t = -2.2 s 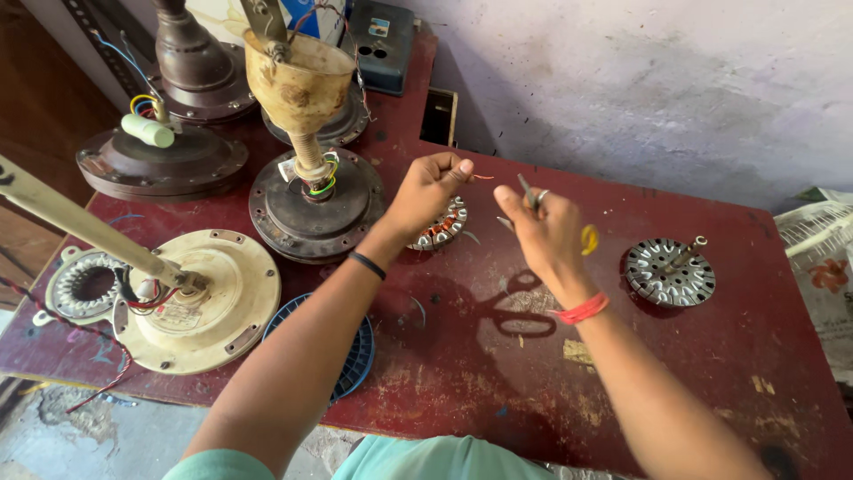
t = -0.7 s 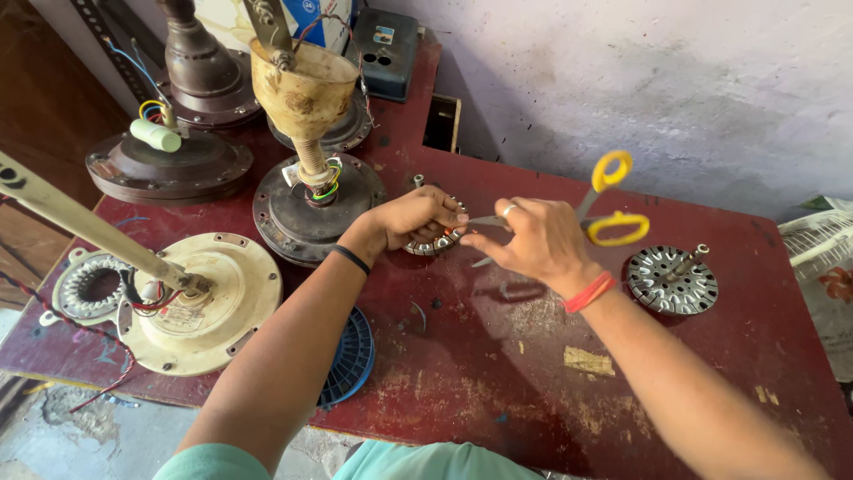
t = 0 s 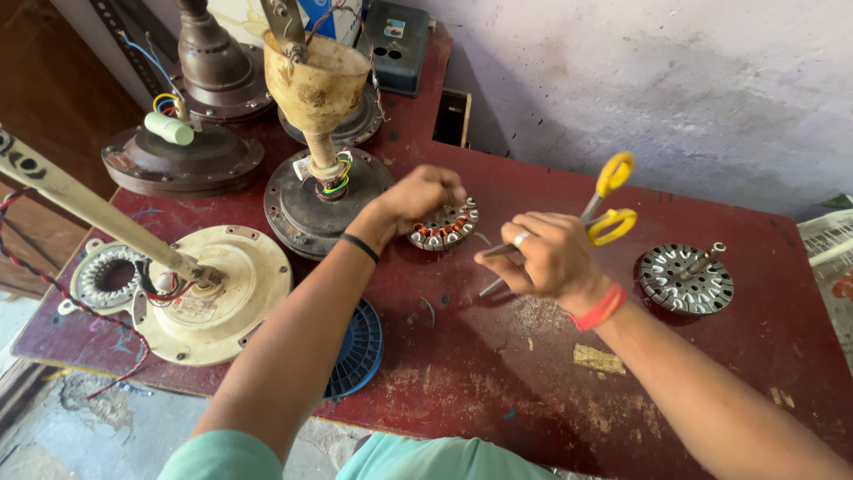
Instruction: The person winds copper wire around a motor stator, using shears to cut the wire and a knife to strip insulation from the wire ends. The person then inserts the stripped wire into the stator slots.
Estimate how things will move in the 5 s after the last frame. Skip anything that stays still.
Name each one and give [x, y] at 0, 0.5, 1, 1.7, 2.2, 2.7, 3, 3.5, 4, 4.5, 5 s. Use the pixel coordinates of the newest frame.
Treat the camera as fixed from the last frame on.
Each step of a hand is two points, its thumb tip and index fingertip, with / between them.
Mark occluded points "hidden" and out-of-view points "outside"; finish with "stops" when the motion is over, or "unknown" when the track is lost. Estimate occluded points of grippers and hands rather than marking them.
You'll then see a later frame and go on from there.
yellow-handled scissors: [570, 233] [546, 266] [536, 267] [526, 277] [612, 251] [579, 213] [561, 210] [566, 227] [553, 245] [535, 268] [503, 277]
thin copper wire lead: [482, 213] [490, 206] [493, 208] [501, 200] [478, 196] [480, 228] hidden hidden hidden [477, 170] hidden
left hand: [454, 198]/[461, 201] [488, 192]/[489, 204] [493, 207]/[492, 213] [494, 200]/[499, 201] [471, 191]/[476, 193] [478, 228]/[466, 232] [472, 243]/[462, 244] [487, 191]/[471, 202] [470, 174]/[469, 177] [455, 138]/[464, 171] [472, 156]/[491, 169]
right hand: [479, 262]/[519, 254] [496, 228]/[519, 263] [507, 210]/[515, 252] [511, 206]/[518, 247] [567, 211]/[578, 249] [482, 242]/[517, 217] [475, 257]/[511, 233] [487, 217]/[519, 227] [483, 203]/[505, 225] [513, 191]/[528, 231] [497, 177]/[495, 226]

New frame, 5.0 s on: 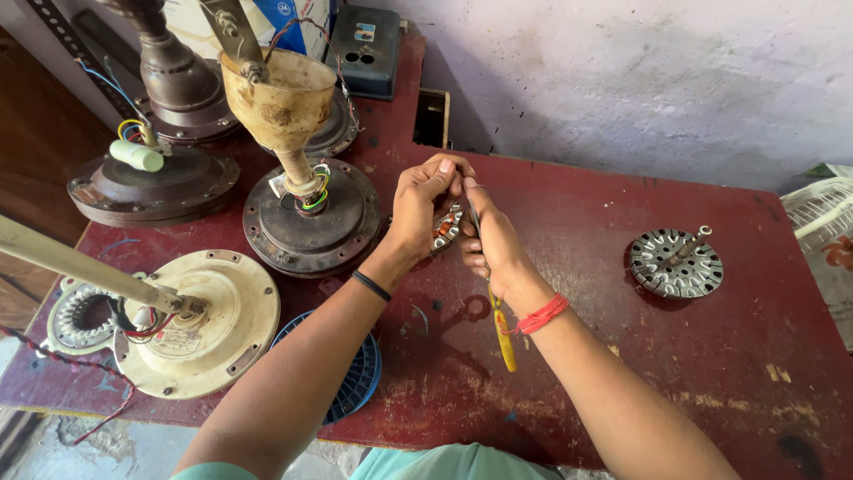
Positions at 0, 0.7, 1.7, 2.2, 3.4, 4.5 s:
yellow-handled scissors: [489, 283] [515, 268] [553, 205] [569, 225] [554, 227] [530, 285]
thin copper wire lead: hidden hidden [460, 229] hidden hidden [473, 179]
left hand: [449, 160]/[469, 172] [410, 141]/[417, 165] [459, 205]/[456, 210] [451, 194]/[451, 206] [447, 192]/[446, 205] [449, 164]/[467, 179]
right hand: [475, 180]/[477, 230] [534, 171]/[525, 222] [462, 237]/[494, 224] [472, 266]/[511, 249] [458, 269]/[494, 251] [503, 216]/[512, 250]

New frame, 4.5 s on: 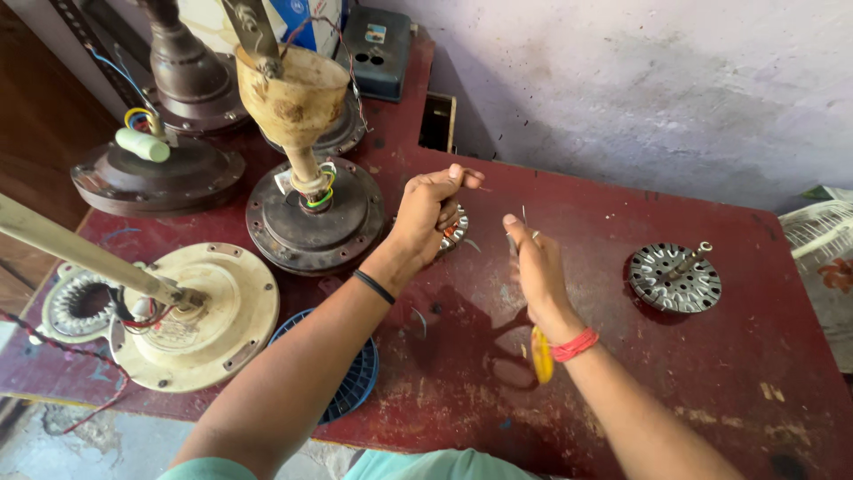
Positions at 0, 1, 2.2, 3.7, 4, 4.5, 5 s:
yellow-handled scissors: [533, 291] [557, 293] [529, 324] [535, 309] [562, 277] [557, 249] [576, 273]
thin copper wire lead: [480, 184] [472, 185] [495, 238] [482, 214] [485, 233] [477, 234] [469, 197]
left hand: [457, 168]/[474, 183] [457, 166]/[464, 187] [475, 209]/[475, 230] [480, 196]/[479, 197] [482, 216]/[483, 208] [481, 227]/[477, 211] [464, 178]/[455, 179]
right hand: [509, 222]/[517, 256] [509, 238]/[522, 267] [508, 244]/[511, 232] [478, 278]/[484, 282] [512, 243]/[515, 233] [472, 246]/[490, 235] [526, 233]/[527, 236]

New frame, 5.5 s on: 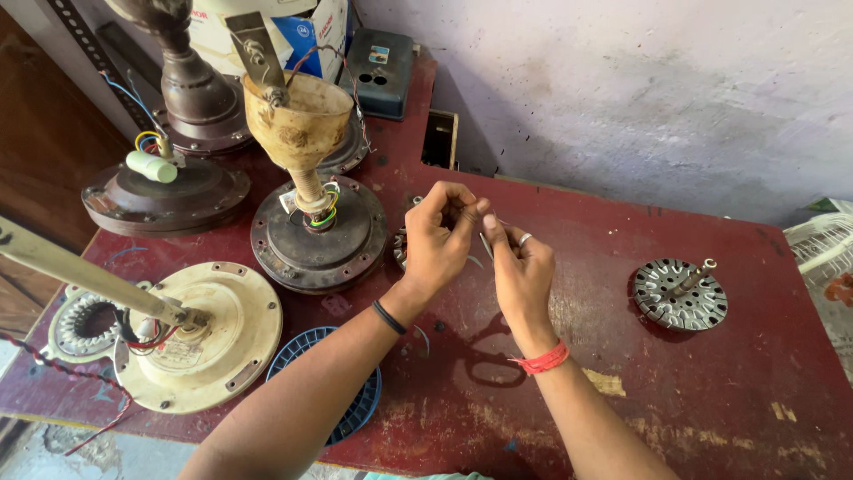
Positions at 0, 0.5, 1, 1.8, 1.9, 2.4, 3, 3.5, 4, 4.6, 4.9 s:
yellow-handled scissors: [517, 283] [555, 274] [544, 273] [560, 269] [606, 256] [572, 264] [563, 270] [547, 272] [537, 281] [517, 306] [517, 301]
thin copper wire lead: [482, 227] [483, 225] [483, 222] [487, 214] [484, 206] [482, 231] [485, 227] [481, 226] [503, 231] [502, 205] [511, 212]
left hand: [482, 200]/[469, 204] [475, 231]/[482, 236] [478, 228]/[484, 230] [475, 220]/[475, 222] [469, 212]/[474, 216] [475, 230]/[475, 250] [477, 224]/[477, 238] [487, 230]/[486, 241] [490, 229]/[496, 228] [489, 213]/[488, 202] [491, 224]/[496, 210]
right hand: [492, 221]/[483, 247] [488, 228]/[496, 230] [490, 225]/[489, 242] [578, 200]/[554, 218] [584, 190]/[566, 202] [487, 247]/[503, 229] [495, 236]/[504, 234] [486, 236]/[494, 245] [520, 235]/[510, 238] [506, 220]/[512, 262] [510, 212]/[500, 253]

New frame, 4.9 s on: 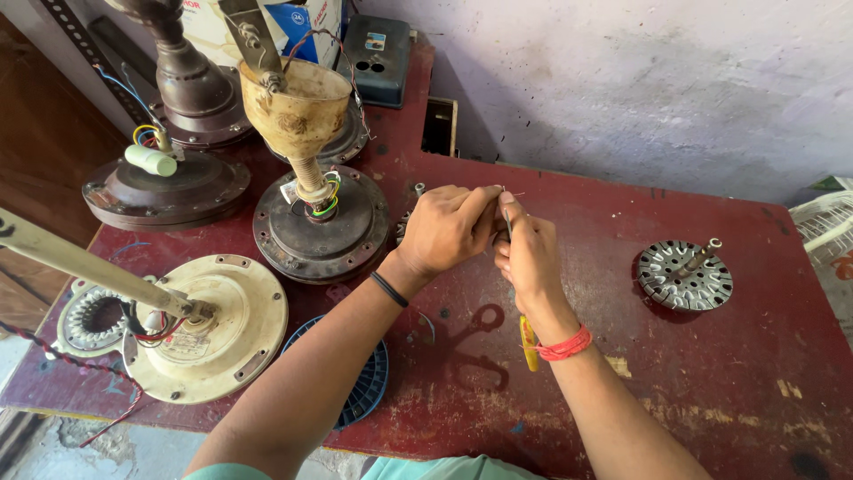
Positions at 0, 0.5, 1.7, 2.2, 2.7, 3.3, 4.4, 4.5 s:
yellow-handled scissors: [520, 283] [605, 242] [582, 237] [556, 266] [576, 271] [531, 290] [526, 344] [526, 344]
thin copper wire lead: [512, 193] [479, 191] [483, 253] [494, 216] [478, 194] [495, 208] [500, 215] [500, 216]
left hand: [493, 206]/[497, 191] [467, 190]/[467, 203] [476, 244]/[467, 248] [488, 215]/[486, 224] [467, 191]/[471, 198] [486, 206]/[485, 207] [490, 214]/[487, 219] [490, 214]/[488, 220]
right hand: [511, 194]/[502, 235] [586, 193]/[574, 221] [491, 268]/[519, 255] [497, 225]/[519, 254] [559, 200]/[547, 238] [514, 212]/[502, 250] [504, 246]/[516, 213] [503, 247]/[514, 216]

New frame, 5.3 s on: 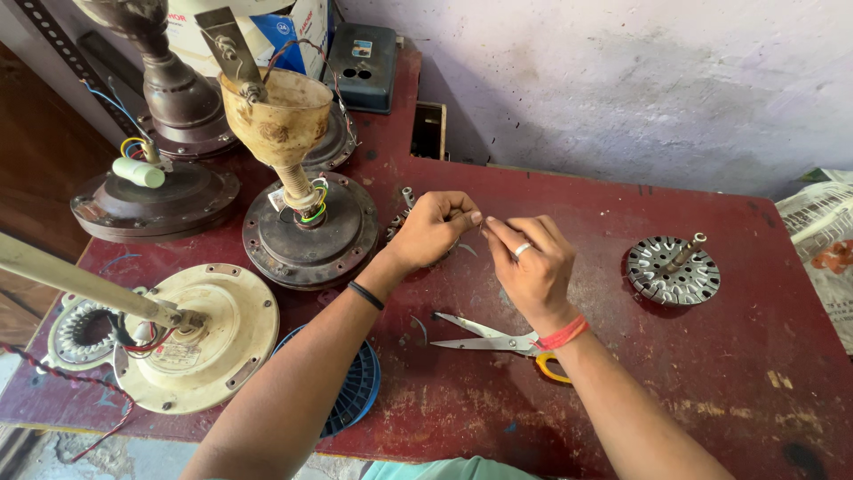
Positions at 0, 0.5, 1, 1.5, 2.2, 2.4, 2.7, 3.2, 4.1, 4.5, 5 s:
thin copper wire lead: [484, 221] [480, 223] [482, 223] [482, 228] [480, 228] [483, 231] [484, 231] [480, 233] [486, 232] [481, 197] [484, 201]
left hand: [477, 216]/[476, 226] [476, 221]/[474, 223] [478, 223]/[476, 225] [474, 228]/[476, 225] [474, 226]/[474, 228] [472, 236]/[473, 232] [472, 232]/[474, 230] [473, 233]/[473, 236] [477, 235]/[478, 235] [468, 201]/[469, 215] [471, 204]/[469, 218]
right hand: [488, 230]/[491, 218] [484, 227]/[488, 225] [493, 231]/[493, 215] [490, 231]/[490, 236] [487, 234]/[487, 229] [490, 232]/[490, 240] [495, 233]/[497, 233] [487, 238]/[490, 239] [494, 233]/[490, 236] [549, 206]/[549, 214] [556, 190]/[553, 201]

